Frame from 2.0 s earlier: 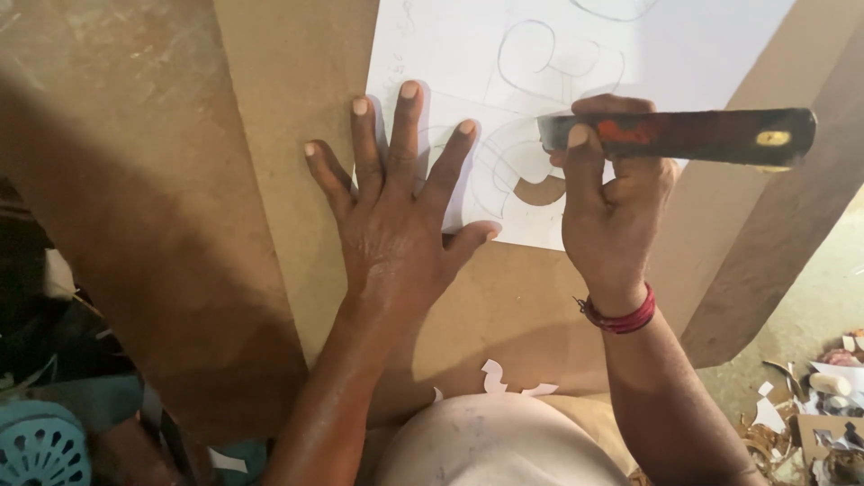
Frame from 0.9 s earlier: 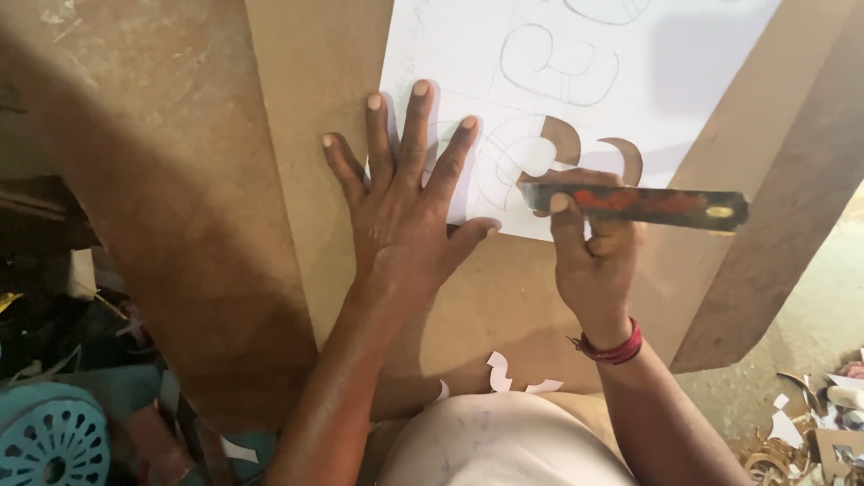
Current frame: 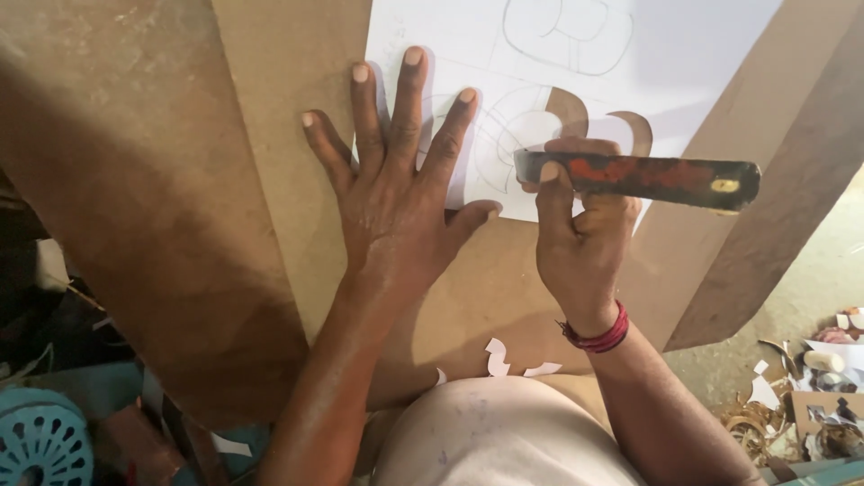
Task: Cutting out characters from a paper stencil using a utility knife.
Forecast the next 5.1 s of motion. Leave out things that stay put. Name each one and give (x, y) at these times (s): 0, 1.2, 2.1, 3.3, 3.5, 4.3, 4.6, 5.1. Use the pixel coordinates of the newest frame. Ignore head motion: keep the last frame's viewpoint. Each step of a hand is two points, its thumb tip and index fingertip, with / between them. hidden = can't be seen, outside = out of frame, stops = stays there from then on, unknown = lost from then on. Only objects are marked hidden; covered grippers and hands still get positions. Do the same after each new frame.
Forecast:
utility knife with black and red handle: (637, 177) (591, 44) (556, 33) (468, 24) (452, 32) (473, 22) (479, 22) outside
white paper stencil sheet: (567, 70) (553, 3) (434, 110) stops
left hand: (492, 213)/(471, 95) (430, 178)/(415, 25) (459, 133)/outside (400, 136)/outside (401, 137)/(336, 0) (406, 137)/(335, 0) (404, 132)/(330, 9) (393, 136)/(315, 23)
right hand: (553, 173)/(545, 153) (496, 64)/(495, 58) (477, 70)/(480, 64) (401, 66)/(398, 57) (390, 71)/(390, 60) (413, 69)/(401, 58) (415, 66)/(419, 47) (436, 63)/(436, 43)

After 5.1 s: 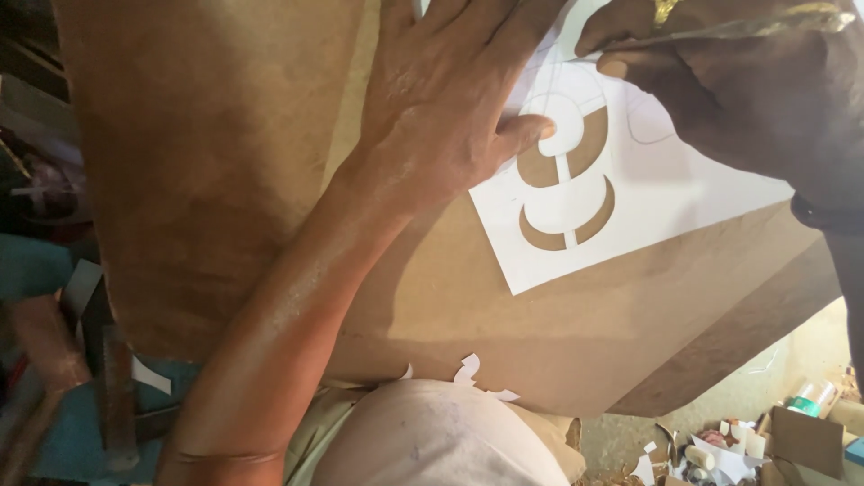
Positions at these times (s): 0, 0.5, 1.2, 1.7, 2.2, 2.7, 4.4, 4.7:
utility knife with black and red handle: (709, 34) (727, 32) (751, 54) (766, 64) (799, 66) (702, 100) (694, 78) (705, 79)
left hand: (542, 130)/outside (545, 133)/outside (550, 139)/outside (552, 139)/outside (548, 137)/outside (541, 133)/(549, 17) (544, 132)/(538, 36) (544, 132)/(540, 31)
right hand: (625, 78)/(622, 58) (644, 81)/(662, 63) (654, 94)/(648, 74) (648, 103)/(651, 84) (679, 103)/(690, 92) (621, 117)/(615, 109) (623, 118)/(626, 100) (629, 121)/(653, 126)

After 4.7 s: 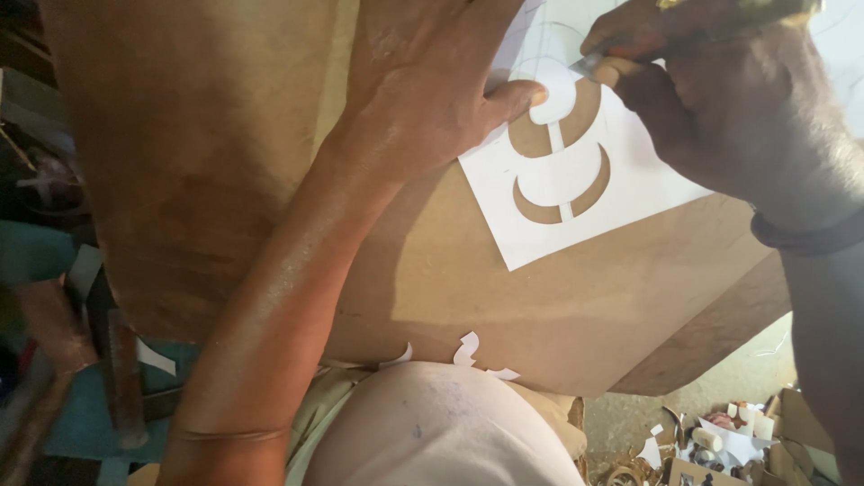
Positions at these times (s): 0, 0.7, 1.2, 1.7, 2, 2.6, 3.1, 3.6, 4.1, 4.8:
utility knife with black and red handle: (699, 27) (694, 20) (787, 122) (763, 136) (760, 143) (764, 142) (766, 145) (749, 153) (731, 114) (735, 61)
white paper stencil sheet: (624, 119) (624, 119) (624, 119) (624, 119) (624, 119) (624, 119) (799, 3) (822, 9) (677, 47) (677, 47)
small curved white paper cutout: hidden hidden hidden hidden (590, 62) (567, 91) (398, 299) (344, 358) stops
left hand: (536, 94)/outside (536, 105)/outside (552, 109)/outside (560, 116)/outside (562, 116)/outside (562, 116)/outside (502, 152)/outside (516, 160)/outside (525, 162)/(562, 6) (529, 157)/outside
right hand: (622, 78)/(647, 82) (610, 78)/(621, 62) (681, 99)/(693, 82) (666, 105)/(678, 90) (662, 108)/(675, 96) (670, 99)/(662, 94) (690, 98)/(703, 76) (652, 114)/(654, 97) (630, 84)/(629, 75) (636, 80)/(623, 69)

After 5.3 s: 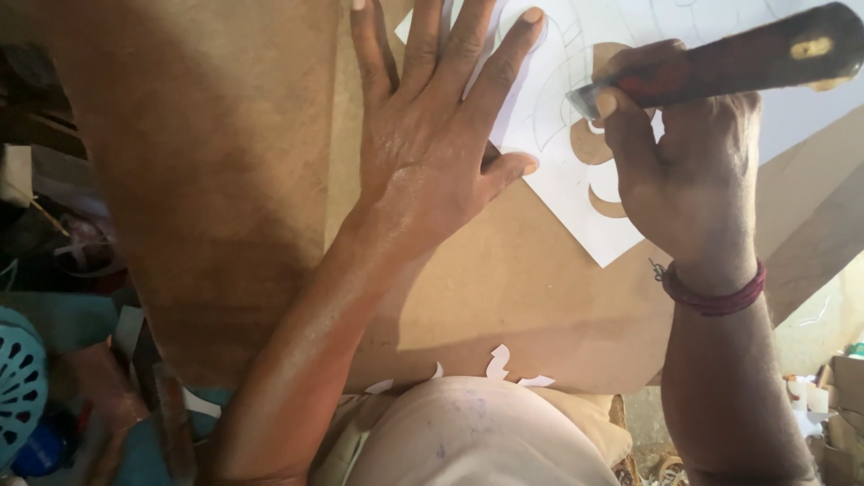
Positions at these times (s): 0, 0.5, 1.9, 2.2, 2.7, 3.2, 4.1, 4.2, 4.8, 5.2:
utility knife with black and red handle: (715, 68) (713, 68) (693, 127) (696, 134) (724, 137) (739, 170) (719, 174) (720, 174) (696, 183) (754, 99)
left hand: (529, 171)/(528, 19) (524, 173)/(523, 27) (527, 171)/(527, 19) (527, 171)/(529, 20) (527, 168)/(533, 18) (528, 159)/(543, 10) (530, 157)/(533, 30) (532, 154)/(538, 24) (528, 160)/(545, 17) (528, 163)/(544, 31)
right hand: (623, 110)/(616, 103) (615, 102)/(608, 91) (616, 133)/(603, 125) (616, 133)/(606, 131) (628, 136)/(633, 127) (629, 143)/(635, 130) (618, 152)/(619, 144) (615, 152)/(613, 151) (597, 171)/(595, 162) (632, 99)/(646, 79)

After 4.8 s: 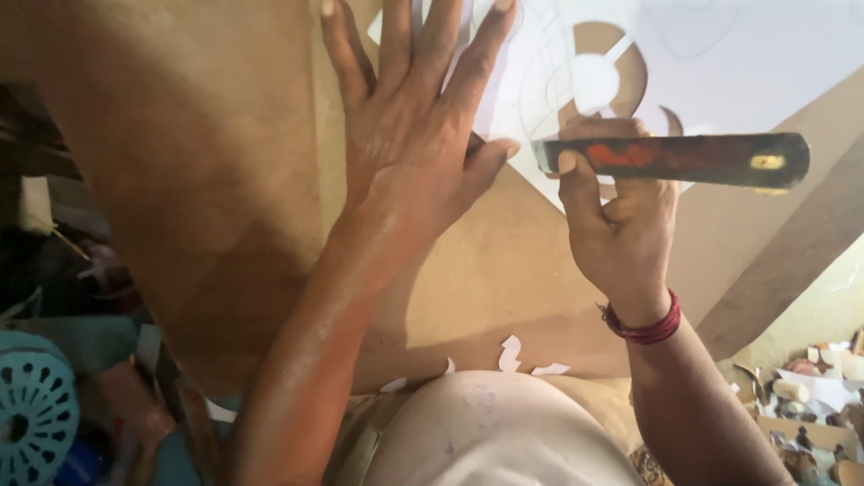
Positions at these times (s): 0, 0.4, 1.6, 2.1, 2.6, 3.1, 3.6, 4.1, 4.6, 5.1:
utility knife with black and red handle: (672, 158) (720, 67) (670, 73) (656, 80) (645, 87) (638, 95) (633, 111) (635, 128) (690, 147) (686, 147)
left hand: (505, 150)/(501, 4) (505, 153)/(502, 19) (504, 147)/(499, 9) (505, 148)/(497, 18) (502, 148)/(493, 18) (498, 148)/(486, 18) (493, 147)/(476, 21) (493, 153)/(485, 9) (498, 156)/(496, 13) (502, 151)/(499, 8)
right hand: (573, 155)/(569, 145) (598, 78)/(611, 57) (577, 73)/(586, 56) (569, 80)/(581, 62) (563, 100)/(555, 96) (545, 111)/(549, 132) (547, 128)/(552, 120) (548, 158)/(547, 145) (588, 138)/(593, 115) (581, 139)/(581, 130)

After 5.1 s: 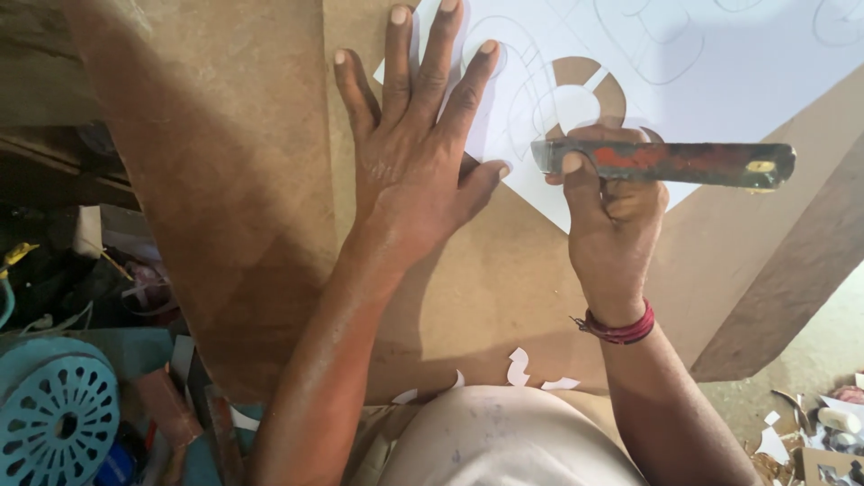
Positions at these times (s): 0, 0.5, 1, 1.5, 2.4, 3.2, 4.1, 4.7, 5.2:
utility knife with black and red handle: (664, 162) (656, 170) (646, 168) (641, 145) (651, 173) (706, 134) (708, 146) (730, 158) (689, 110)
white paper stencil sheet: (657, 58) (657, 58) (657, 58) (657, 58) (657, 58) (670, 70) (680, 84) (673, 73) (657, 41)
crescent white paper cutout: hidden (519, 124) (513, 125) (518, 126) (523, 264) (486, 385) stops
left hand: (502, 170)/(490, 49) (500, 174)/(487, 51) (497, 168)/(490, 56) (524, 170)/(491, 57) (537, 222)/(540, 118) (527, 199)/(504, 94) (551, 194)/(529, 82) (537, 148)/(519, 57) (527, 132)/(504, 16)
right hand: (569, 157)/(569, 150) (568, 168)/(568, 147) (568, 152)/(574, 133) (570, 133)/(567, 118) (584, 144)/(586, 123) (627, 117)/(619, 106) (619, 127)/(613, 112) (640, 133)/(645, 115) (603, 102)/(606, 86)

